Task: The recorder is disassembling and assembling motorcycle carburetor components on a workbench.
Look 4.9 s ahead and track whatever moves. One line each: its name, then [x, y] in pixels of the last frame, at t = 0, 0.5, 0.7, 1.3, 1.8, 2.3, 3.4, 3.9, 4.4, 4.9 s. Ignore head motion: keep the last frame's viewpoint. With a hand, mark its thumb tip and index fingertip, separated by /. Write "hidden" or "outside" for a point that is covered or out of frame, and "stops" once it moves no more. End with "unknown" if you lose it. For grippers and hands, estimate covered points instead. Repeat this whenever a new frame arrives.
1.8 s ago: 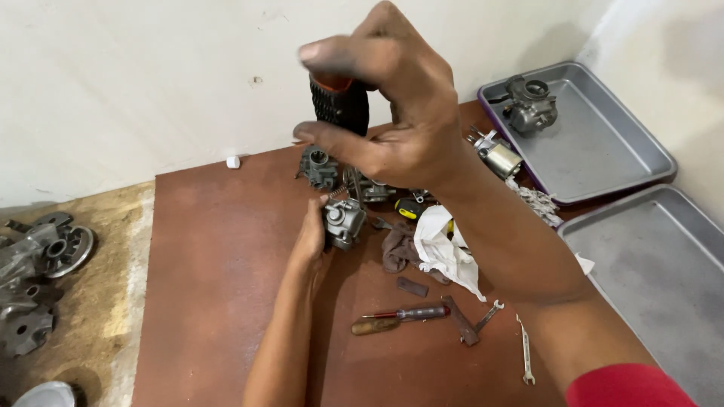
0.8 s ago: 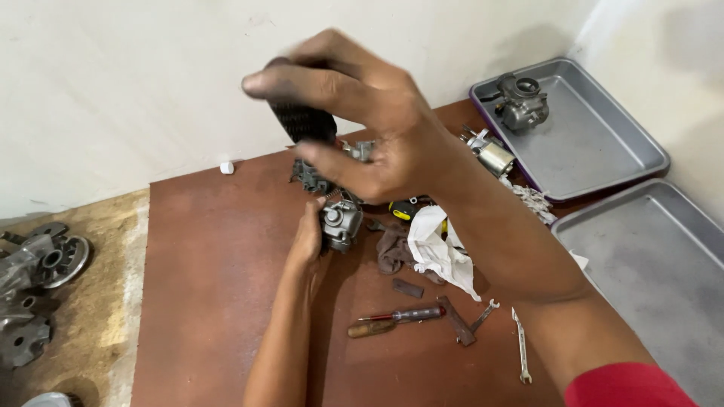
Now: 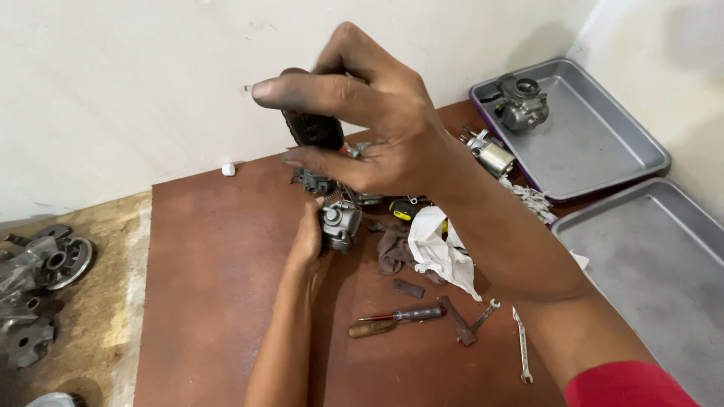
long screwdriver with red and black handle: [320, 133] [323, 136] [322, 133] [316, 138] [328, 140] [330, 139] [329, 130] [338, 129] [338, 131] [346, 130]
right hand: [296, 162]/[271, 106] [303, 153]/[279, 101] [307, 155]/[279, 99] [302, 164]/[276, 112] [306, 161]/[278, 100] [301, 164]/[273, 99] [315, 154]/[283, 89] [310, 154]/[290, 88] [321, 141]/[300, 88] [331, 148]/[324, 84]

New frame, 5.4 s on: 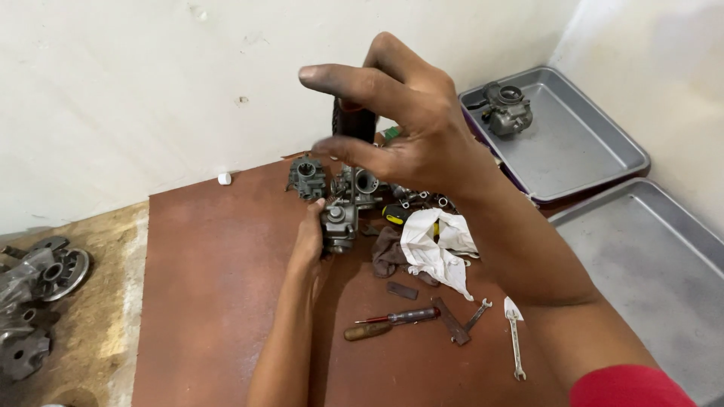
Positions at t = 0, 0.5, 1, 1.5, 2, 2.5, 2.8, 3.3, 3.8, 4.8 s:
small grey metal carburetor: [338, 226] [338, 225] [336, 226] [341, 226] [338, 225] [337, 226] [336, 226] [340, 225] [335, 222] [297, 238]
long screwdriver with red and black handle: [354, 130] [346, 119] [345, 123] [350, 119] [347, 122] [352, 122] [358, 121] [352, 120] [386, 125] [422, 248]
left hand: [319, 200]/[342, 210] [318, 200]/[342, 210] [318, 199]/[341, 207] [321, 200]/[343, 211] [318, 198]/[342, 210] [317, 200]/[341, 210] [318, 200]/[342, 211] [322, 199]/[345, 210] [316, 197]/[340, 208] [300, 235]/[274, 224]
right hand: [320, 150]/[308, 80] [318, 137]/[308, 64] [327, 141]/[315, 67] [328, 131]/[310, 72] [346, 129]/[315, 79] [329, 139]/[322, 75] [328, 139]/[320, 73] [337, 135]/[327, 68] [371, 123]/[384, 61] [466, 278]/[479, 267]

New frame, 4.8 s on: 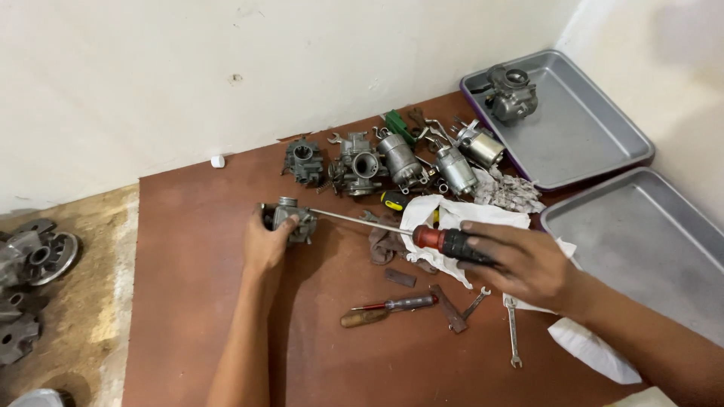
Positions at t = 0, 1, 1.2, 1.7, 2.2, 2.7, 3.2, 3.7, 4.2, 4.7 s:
small grey metal carburetor: [290, 220] [273, 221] [263, 225] [245, 218] [254, 214] [256, 218] [253, 217] [237, 230] [232, 226] [239, 222]
long screwdriver with red and black handle: [421, 235] [413, 231] [399, 241] [374, 220] [374, 227] [374, 235] [373, 226] [361, 252] [358, 235] [358, 232]
left hand: [293, 217]/[266, 206] [295, 230]/[256, 208] [283, 227]/[244, 216] [268, 214]/[221, 209] [281, 221]/[232, 209] [280, 231]/[236, 213] [277, 223]/[236, 213] [258, 240]/[229, 219] [259, 238]/[213, 216] [267, 238]/[211, 210]
right hand: [465, 267]/[479, 256] [437, 252]/[441, 230] [421, 264]/[425, 239] [394, 237]/[393, 211] [394, 249]/[391, 221] [396, 253]/[388, 239] [391, 247]/[389, 219] [399, 267]/[379, 249] [383, 252]/[373, 238] [384, 251]/[371, 238]

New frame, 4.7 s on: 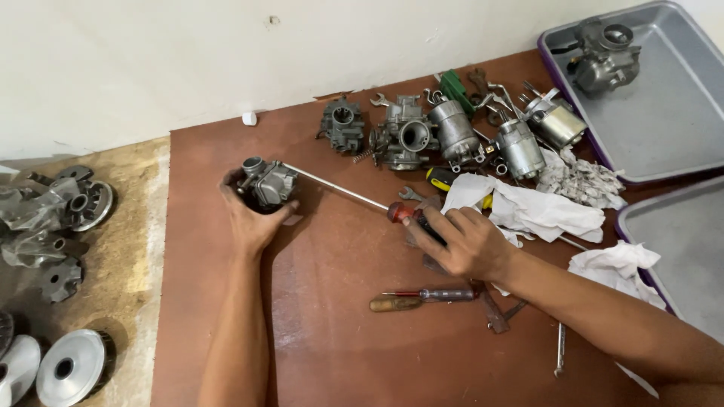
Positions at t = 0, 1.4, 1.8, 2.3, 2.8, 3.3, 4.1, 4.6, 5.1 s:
small grey metal carburetor: [266, 184] [267, 189] [269, 189] [268, 188] [266, 188] [264, 188] [267, 185] [261, 180] [273, 167]
left hand: [295, 204]/[238, 169] [281, 194]/[242, 172] [283, 193]/[241, 170] [280, 192]/[241, 173] [279, 193]/[238, 170] [278, 192]/[237, 171] [280, 190]/[238, 168] [265, 176]/[245, 165] [249, 150]/[259, 148]
right hand: [423, 235]/[411, 220] [418, 251]/[416, 225] [421, 235]/[417, 224] [420, 246]/[419, 219] [414, 250]/[411, 222] [418, 246]/[423, 212] [419, 230]/[413, 216] [422, 210]/[419, 199] [434, 227]/[429, 202]

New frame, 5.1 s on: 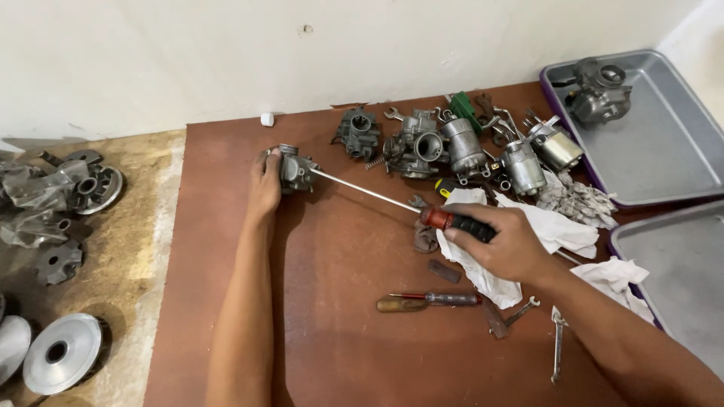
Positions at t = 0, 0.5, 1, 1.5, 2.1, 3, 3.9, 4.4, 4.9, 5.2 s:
small grey metal carburetor: [294, 170] [297, 166] [301, 165] [306, 166] [315, 172] [316, 170] [296, 174] stops
long screwdriver with red and black handle: [429, 215] [422, 225] [412, 224] [416, 219] [415, 240] [418, 246] [446, 228] [430, 232] [428, 232] [419, 235]
left hand: [275, 151]/[283, 151] [266, 144]/[288, 157] [269, 144]/[285, 155] [279, 148]/[287, 156] [298, 156]/[303, 158] [322, 157]/[296, 152] [309, 197]/[288, 153] [312, 197]/[286, 153] [313, 197]/[285, 153] [319, 195]/[286, 154]
right hand: [451, 232]/[446, 210] [441, 247]/[439, 217] [432, 248]/[429, 218] [436, 247]/[431, 223] [436, 267]/[425, 241] [434, 269]/[429, 240] [462, 255]/[463, 225] [445, 260]/[445, 229] [442, 259]/[441, 228] [436, 264]/[429, 238]

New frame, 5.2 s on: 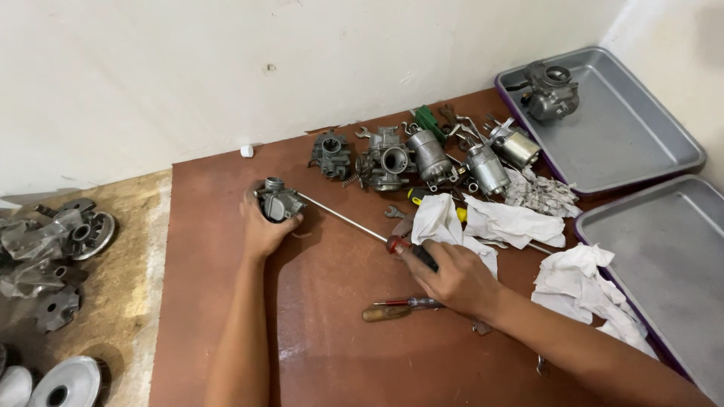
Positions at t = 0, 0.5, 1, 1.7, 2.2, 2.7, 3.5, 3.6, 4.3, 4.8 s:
small grey metal carburetor: [278, 201] [284, 199] [282, 200] [286, 202] [284, 200] [284, 202] [286, 201] [286, 200] [329, 207] [369, 214]
long screwdriver with red and black handle: [394, 244] [392, 246] [391, 245] [401, 241] [396, 246] [393, 252] [396, 244] [397, 243] [450, 265] [488, 287]
left hand: [299, 218]/[264, 182] [309, 216]/[266, 183] [306, 214]/[263, 182] [313, 220]/[268, 184] [307, 215]/[266, 183] [307, 215]/[271, 183] [310, 216]/[268, 186] [311, 215]/[268, 184] [348, 225]/[318, 186] [390, 235]/[356, 193]
right hand: [413, 270]/[402, 246] [407, 275]/[401, 250] [404, 271]/[400, 244] [411, 267]/[418, 244] [410, 273]/[406, 243] [404, 275]/[397, 241] [410, 270]/[403, 242] [411, 269]/[402, 240] [463, 293]/[457, 253] [497, 316]/[497, 280]

